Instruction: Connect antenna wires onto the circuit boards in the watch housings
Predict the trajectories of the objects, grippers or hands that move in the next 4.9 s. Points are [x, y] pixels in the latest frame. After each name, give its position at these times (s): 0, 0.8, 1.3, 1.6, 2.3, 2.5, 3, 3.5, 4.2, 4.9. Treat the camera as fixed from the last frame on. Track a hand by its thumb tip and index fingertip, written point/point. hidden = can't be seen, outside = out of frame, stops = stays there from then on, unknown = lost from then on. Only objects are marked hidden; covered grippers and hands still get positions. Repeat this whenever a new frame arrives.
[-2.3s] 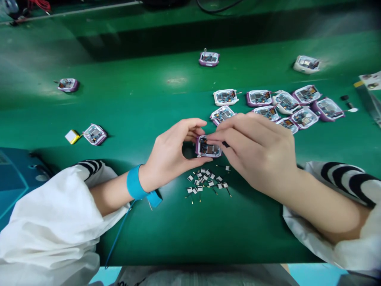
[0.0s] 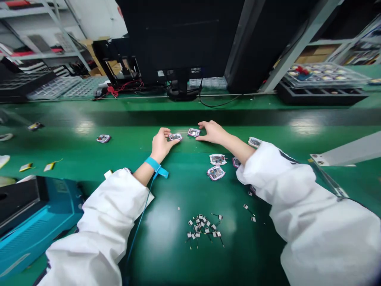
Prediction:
purple watch housing: [174, 137] [174, 148] stops
purple watch housing: [193, 133] [217, 189] [212, 198] [215, 198] [221, 199] stops
small square antenna with wire: hidden hidden hidden [202, 195] hidden hidden hidden hidden [220, 196] [220, 197]
left hand: [180, 140]/[171, 132] [226, 223]/[227, 229] [204, 201]/[207, 195] [205, 200]/[208, 188] [217, 202]/[223, 202] [218, 202]/[222, 203] [219, 203]/[224, 208] [220, 204]/[222, 204] stops
right hand: [197, 134]/[198, 125] [221, 196]/[227, 189] [219, 206]/[212, 190] [220, 208]/[223, 193] [226, 203]/[220, 185] [225, 211]/[220, 189] [225, 208]/[219, 190] [225, 207]/[218, 190] [225, 207]/[220, 192] [225, 207]/[221, 192]

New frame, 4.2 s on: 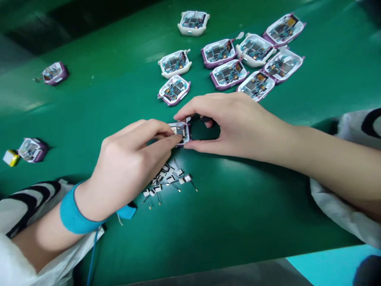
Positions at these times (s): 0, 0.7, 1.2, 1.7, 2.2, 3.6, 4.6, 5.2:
purple watch housing: [179, 133] [179, 133] [179, 134] [180, 133] [180, 133] [178, 135] [168, 131] [166, 133]
small black pressing tool: [205, 119] [205, 118] [204, 118] [205, 118] [206, 117] [197, 129] [177, 128] [194, 96]
left hand: [175, 148]/[182, 143] [177, 147]/[184, 145] [175, 148]/[182, 140] [175, 149]/[182, 141] [179, 150]/[182, 140] [176, 145]/[175, 149] [163, 137]/[170, 138] [164, 141]/[174, 130]
right hand: [186, 145]/[177, 123] [186, 144]/[179, 123] [189, 142]/[181, 124] [189, 143]/[179, 126] [191, 143]/[181, 124] [189, 138]/[203, 139] [170, 129]/[183, 133] [182, 109]/[203, 101]

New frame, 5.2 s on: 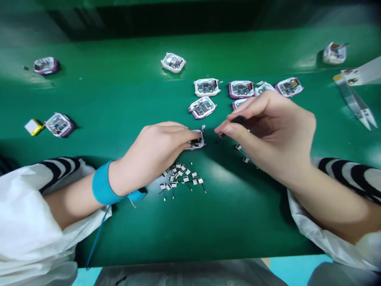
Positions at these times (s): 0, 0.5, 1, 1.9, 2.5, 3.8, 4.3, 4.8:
purple watch housing: [195, 140] [175, 135] [180, 135] [183, 136] [182, 135] [180, 136] [179, 136] [180, 152]
small black pressing tool: [235, 122] [203, 128] [213, 136] [213, 138] [209, 134] [190, 133] [192, 127] hidden
left hand: [193, 145]/[201, 138] [169, 137]/[177, 131] [174, 139]/[177, 144] [182, 139]/[179, 140] [182, 137]/[177, 141] [173, 139]/[173, 145] [175, 144]/[176, 145] [175, 152]/[202, 124]
right hand: [223, 128]/[240, 127] [195, 138]/[202, 132] [206, 145]/[216, 139] [205, 146]/[215, 142] [201, 141]/[211, 138] [186, 131]/[199, 142] [191, 128]/[206, 133] [183, 151]/[189, 148]

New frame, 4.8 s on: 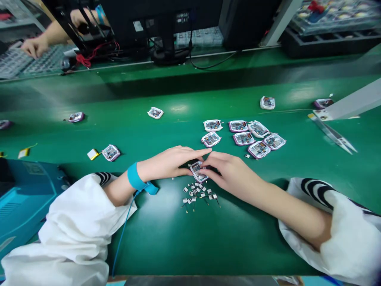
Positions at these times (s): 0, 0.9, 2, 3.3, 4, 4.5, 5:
purple watch housing: [199, 172] [201, 163] [202, 157] [107, 111] [107, 116] stops
white watch housing: [155, 113] [155, 113] [155, 113] [132, 117] [204, 158] [202, 159] [201, 163]
left hand: [196, 171]/[215, 152] [199, 173]/[204, 145] [200, 169]/[197, 144] [105, 104]/[102, 102] [193, 185]/[203, 192] [193, 179]/[190, 182] [193, 161]/[197, 159]
right hand: [201, 171]/[205, 169] [205, 156]/[204, 157] [201, 150]/[202, 151] [130, 112]/[130, 104] [204, 167]/[195, 152] [205, 159]/[203, 159] [204, 155]/[205, 156]

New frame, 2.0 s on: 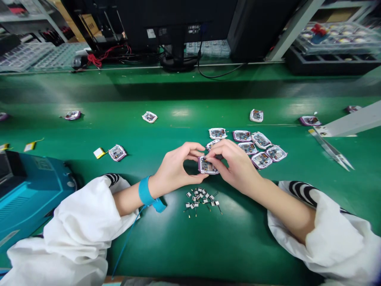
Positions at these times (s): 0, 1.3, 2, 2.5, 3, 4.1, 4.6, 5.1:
purple watch housing: [208, 164] [117, 112] [116, 117] stops
white watch housing: [149, 117] [135, 118] [204, 166] [206, 167] [206, 169] [212, 168] stops
small square antenna with wire: hidden hidden hidden hidden [199, 165] [209, 165] stops
left hand: [205, 176]/[205, 152] [116, 106]/[112, 104] [198, 191]/[207, 198] [198, 185]/[194, 188] [198, 168]/[202, 166] [210, 172]/[209, 172] stops
right hand: [208, 158]/[208, 159] [139, 115]/[140, 108] [208, 174]/[200, 158] [210, 167]/[207, 166] [209, 162]/[209, 163] [211, 177]/[209, 158] stops

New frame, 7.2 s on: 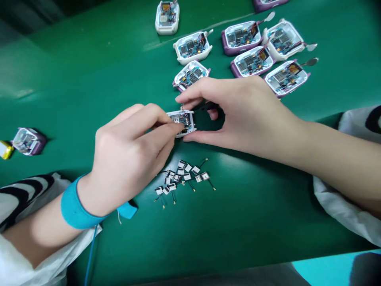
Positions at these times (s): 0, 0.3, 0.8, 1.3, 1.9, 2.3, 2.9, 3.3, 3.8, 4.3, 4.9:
white watch housing: [182, 122] [183, 123] [183, 123] [183, 123] [183, 123] [183, 123] [182, 123] [180, 124] [179, 124] [179, 124] [170, 132]
small black pressing tool: [209, 106] [209, 106] [210, 106] [210, 105] [210, 105] [210, 106] [224, 70] [208, 112] [198, 125] [197, 122] hidden
left hand: [178, 136]/[182, 130] [177, 134]/[183, 130] [176, 136]/[181, 132] [178, 136]/[184, 130] [176, 137]/[181, 129] [176, 137]/[179, 131] [178, 136]/[176, 138] [175, 135]/[174, 141] [174, 136]/[168, 145] [169, 137]/[170, 144] [158, 146]/[175, 106]
right hand: [186, 136]/[179, 106] [186, 139]/[180, 106] [186, 138]/[180, 106] [186, 136]/[180, 104] [186, 139]/[179, 106] [186, 140]/[180, 109] [220, 72]/[197, 90] [202, 120]/[200, 109] [191, 128]/[196, 128] [191, 124]/[213, 138] unknown

